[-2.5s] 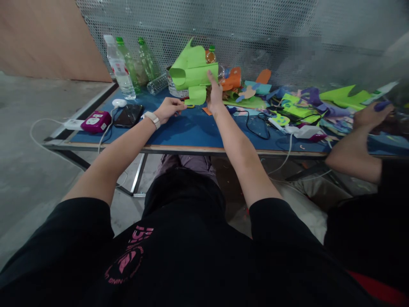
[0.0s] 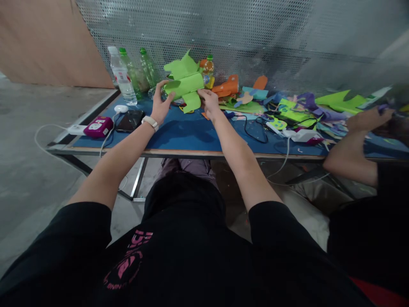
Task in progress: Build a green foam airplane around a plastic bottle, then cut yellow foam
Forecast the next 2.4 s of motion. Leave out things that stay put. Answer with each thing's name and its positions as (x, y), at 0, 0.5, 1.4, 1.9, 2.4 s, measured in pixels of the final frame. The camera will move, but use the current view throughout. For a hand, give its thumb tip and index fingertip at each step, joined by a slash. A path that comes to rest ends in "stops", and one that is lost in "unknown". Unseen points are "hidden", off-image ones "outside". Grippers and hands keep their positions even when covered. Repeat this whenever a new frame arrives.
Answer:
green foam airplane on a plastic bottle: (185, 86) (175, 87) (157, 90) (157, 90) (160, 94)
right hand: (194, 80)/(198, 92) (183, 98)/(191, 104) (180, 112)/(185, 115) stops

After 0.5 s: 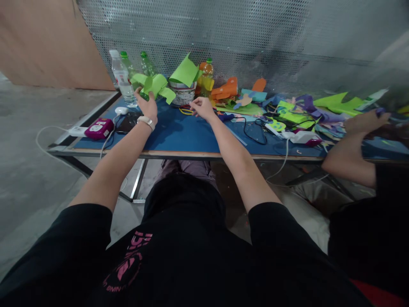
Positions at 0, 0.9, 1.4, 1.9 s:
green foam airplane on a plastic bottle: (175, 90) (157, 92) (157, 92) (160, 96)
right hand: (183, 100)/(191, 106) (180, 114)/(185, 117) stops

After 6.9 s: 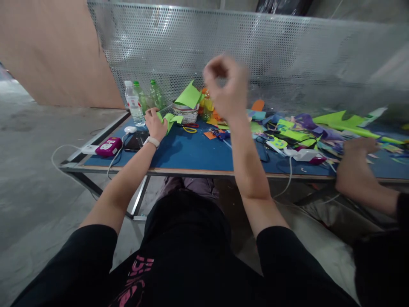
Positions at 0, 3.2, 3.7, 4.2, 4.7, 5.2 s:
yellow-handled scissors: (190, 128) (191, 132) (191, 132) (198, 120) (250, 130) (248, 131)
right hand: (201, 77)/(195, 80) (193, 133)/(194, 131) (194, 134)/(193, 132) (204, 125)/(202, 121) (244, 130)/(251, 132) (249, 136)/(247, 136)

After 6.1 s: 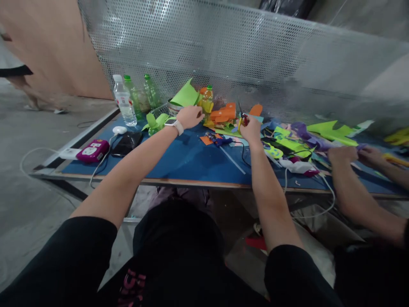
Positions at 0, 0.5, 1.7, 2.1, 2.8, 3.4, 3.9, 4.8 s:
yellow-handled scissors: (242, 120) (237, 130) (222, 150) (232, 142) (217, 122) (216, 125) (215, 126) (214, 128)
large green foam sheet: (185, 95) (190, 98) (177, 88) (180, 84) (201, 79) (178, 87) (162, 92) (171, 90)
woven basket of foam scraps: (177, 111) (177, 111) (177, 111) (177, 111) (194, 131) (189, 130) (191, 122) (192, 124)
left hand: (201, 116)/(199, 121) (185, 106)/(182, 86) (185, 111)/(180, 115) (180, 113)/(178, 116) (186, 124)/(190, 130) unknown
right hand: (238, 122)/(239, 124) (231, 131)/(237, 130) (217, 151)/(222, 152) (222, 143)/(226, 143) (200, 124)/(210, 123) (199, 132)/(206, 122) stops

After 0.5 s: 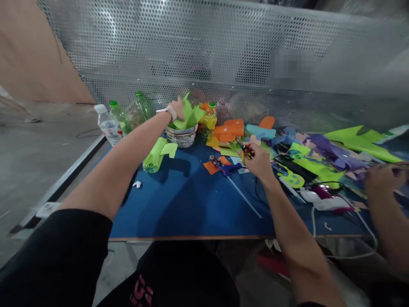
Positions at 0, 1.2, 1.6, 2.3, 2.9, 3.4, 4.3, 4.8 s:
yellow-handled scissors: (245, 152) (229, 182) (241, 172) (221, 144) (220, 145) (219, 150) stops
large green foam sheet: (189, 113) (172, 109) (175, 104) (200, 107) (172, 117) (152, 123) (162, 129) (162, 129)
woven basket of foam scraps: (182, 134) (182, 134) (182, 134) (195, 153) (190, 150) (191, 143) stops
left hand: (184, 122)/(179, 99) (183, 131)/(178, 135) (178, 133)/(176, 136) (185, 153)/(190, 157) unknown
right hand: (239, 153)/(246, 152) (223, 184)/(229, 185) (229, 174)/(233, 172) (202, 146)/(213, 143) (201, 153)/(209, 142) (200, 156)/(211, 142) stops

